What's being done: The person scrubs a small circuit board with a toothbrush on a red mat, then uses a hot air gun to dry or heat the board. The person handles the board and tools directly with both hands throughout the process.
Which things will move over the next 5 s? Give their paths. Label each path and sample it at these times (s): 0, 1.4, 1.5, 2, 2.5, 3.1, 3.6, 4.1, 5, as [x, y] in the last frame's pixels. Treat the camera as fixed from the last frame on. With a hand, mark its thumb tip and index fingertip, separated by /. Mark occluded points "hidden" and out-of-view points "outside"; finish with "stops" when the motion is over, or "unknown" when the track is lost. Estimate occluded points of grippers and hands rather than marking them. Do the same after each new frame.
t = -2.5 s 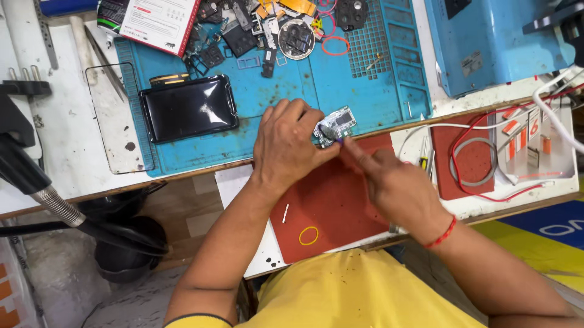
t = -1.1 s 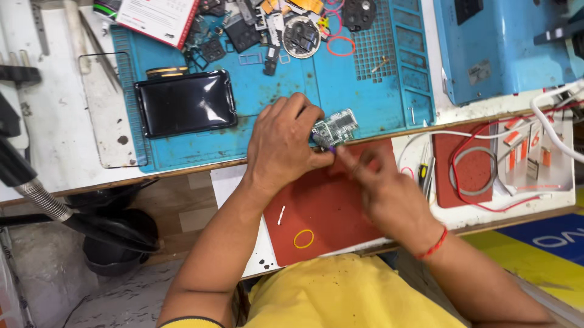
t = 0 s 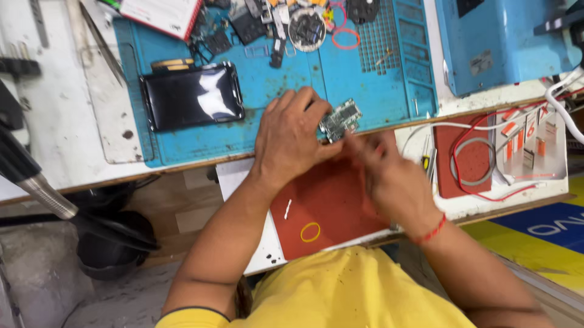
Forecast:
purple and teal toothbrush: hidden hidden [355, 131] [364, 116] [343, 143] [361, 110] [348, 125] [349, 127] [350, 132]
left hand: [339, 147]/[328, 113] [336, 145]/[325, 114] [337, 146]/[326, 115] [337, 146]/[326, 114] [339, 144]/[324, 115] [338, 149]/[322, 117] [341, 145]/[321, 108] [337, 145]/[321, 110] [334, 146]/[317, 119]
right hand: [369, 163]/[349, 133] [369, 157]/[354, 125] [365, 159]/[349, 132] [374, 159]/[359, 126] [367, 161]/[347, 131] [374, 153]/[354, 124] [379, 142]/[354, 118] [376, 141]/[352, 115] [374, 163]/[352, 136]

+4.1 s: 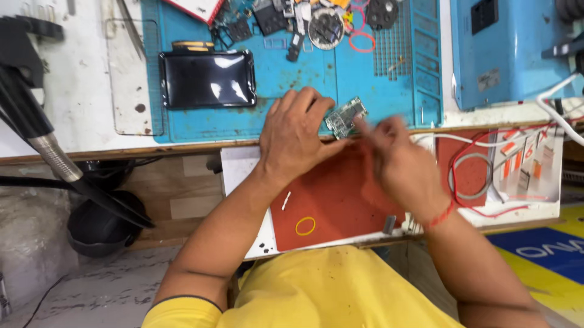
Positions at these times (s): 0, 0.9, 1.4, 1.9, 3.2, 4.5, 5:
small green circuit board: [346, 118] [343, 118] [326, 127] [326, 127] [326, 124] [333, 118] [335, 123]
purple and teal toothbrush: [353, 128] [353, 132] [344, 186] [345, 190] [360, 192] stops
black hot air gun with hose: [18, 104] [18, 104] [18, 104] outside [249, 52] [256, 100] [259, 110]
left hand: [341, 144]/[329, 107] [338, 144]/[324, 116] [68, 129]/[93, 109] outside [295, 43]/[301, 52] [296, 79]/[302, 86] [304, 99]/[309, 102]
right hand: [379, 144]/[359, 116] [375, 165]/[357, 136] [358, 193]/[357, 175] [323, 193]/[317, 167] [339, 139]/[338, 100] [356, 123]/[352, 98] [354, 125]/[351, 107]

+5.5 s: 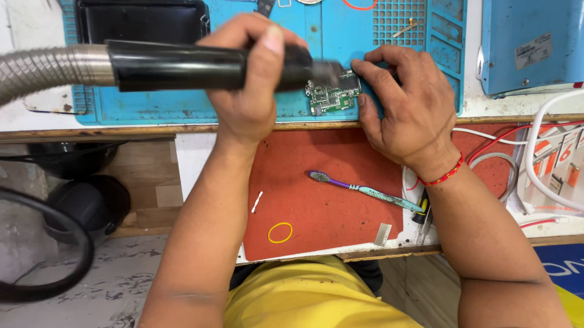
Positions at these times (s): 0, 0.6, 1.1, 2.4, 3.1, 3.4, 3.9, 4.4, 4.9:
small green circuit board: [334, 93] [340, 94] [339, 97] [338, 92] [346, 88] [340, 93] [343, 90] [343, 88] [342, 93]
black hot air gun with hose: [219, 67] [235, 70] [234, 74] [235, 70] [232, 86] [231, 80] [231, 76] [231, 80] [226, 79]
left hand: [278, 42]/[292, 52] [292, 44]/[300, 57] [297, 46]/[307, 53] [300, 48]/[308, 58] [298, 58]/[306, 65] [293, 48]/[301, 56] [298, 49]/[308, 60] [298, 45]/[308, 54] [289, 53]/[300, 54]
right hand: [365, 97]/[361, 70] [369, 97]/[364, 67] [368, 96]/[365, 67] [372, 97]/[366, 70] [379, 101]/[370, 72] [373, 99]/[366, 72] [376, 97]/[371, 70] [382, 96]/[373, 71] [374, 97]/[369, 70]

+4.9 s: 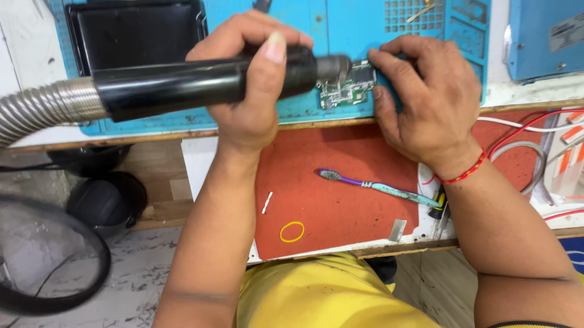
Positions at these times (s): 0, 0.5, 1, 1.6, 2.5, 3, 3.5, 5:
black hot air gun with hose: [217, 84] [225, 91] [230, 94] [236, 90] [230, 85] [232, 87] [238, 95] [232, 86]
left hand: [284, 50]/[298, 49] [289, 55]/[302, 54] [292, 60]/[302, 63] [300, 64]/[309, 63] [295, 53]/[307, 55] [298, 56]/[309, 57] [298, 56]/[307, 57] [296, 51]/[308, 53]

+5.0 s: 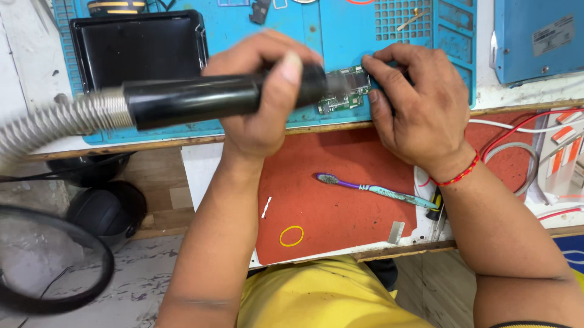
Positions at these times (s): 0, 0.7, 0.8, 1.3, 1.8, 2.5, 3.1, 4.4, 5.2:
small green circuit board: [344, 90] [350, 84] [347, 91] [344, 88] [349, 86] [346, 91] [350, 86] [346, 85] [346, 70]
black hot air gun with hose: [233, 95] [239, 102] [240, 92] [231, 90] [242, 105] [230, 89] [237, 97] [257, 87] [234, 74]
left hand: [294, 61]/[305, 63] [300, 73]/[311, 70] [297, 64]/[307, 65] [291, 65]/[303, 66] [296, 73]/[306, 70] [290, 58]/[302, 62] [293, 68]/[304, 69] [298, 58]/[307, 61] [287, 43]/[298, 52]
right hand: [374, 90]/[370, 64] [377, 92]/[369, 61] [376, 92]/[369, 61] [376, 93]/[371, 65] [376, 95]/[369, 65] [381, 94]/[372, 67] [382, 93]/[373, 66] [374, 87]/[368, 54] [377, 80]/[367, 49]

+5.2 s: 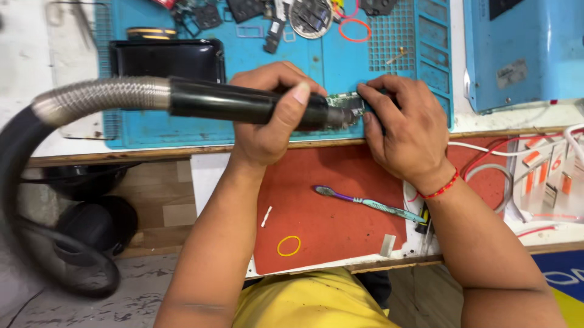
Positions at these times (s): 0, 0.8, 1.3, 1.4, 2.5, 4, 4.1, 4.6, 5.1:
small green circuit board: [345, 106] [339, 113] [339, 115] [344, 113] [338, 115] [336, 109] [340, 104] [335, 111] [333, 112]
black hot air gun with hose: [255, 106] [247, 104] [244, 102] [254, 108] [244, 102] [240, 98] [250, 109] [238, 102] [233, 101]
left hand: [300, 84]/[308, 90] [291, 78]/[302, 86] [292, 85]/[301, 96] [297, 89]/[303, 97] [295, 83]/[301, 93] [288, 79]/[295, 83] [294, 83]/[301, 84] [287, 78]/[297, 80] [285, 79]/[294, 87]

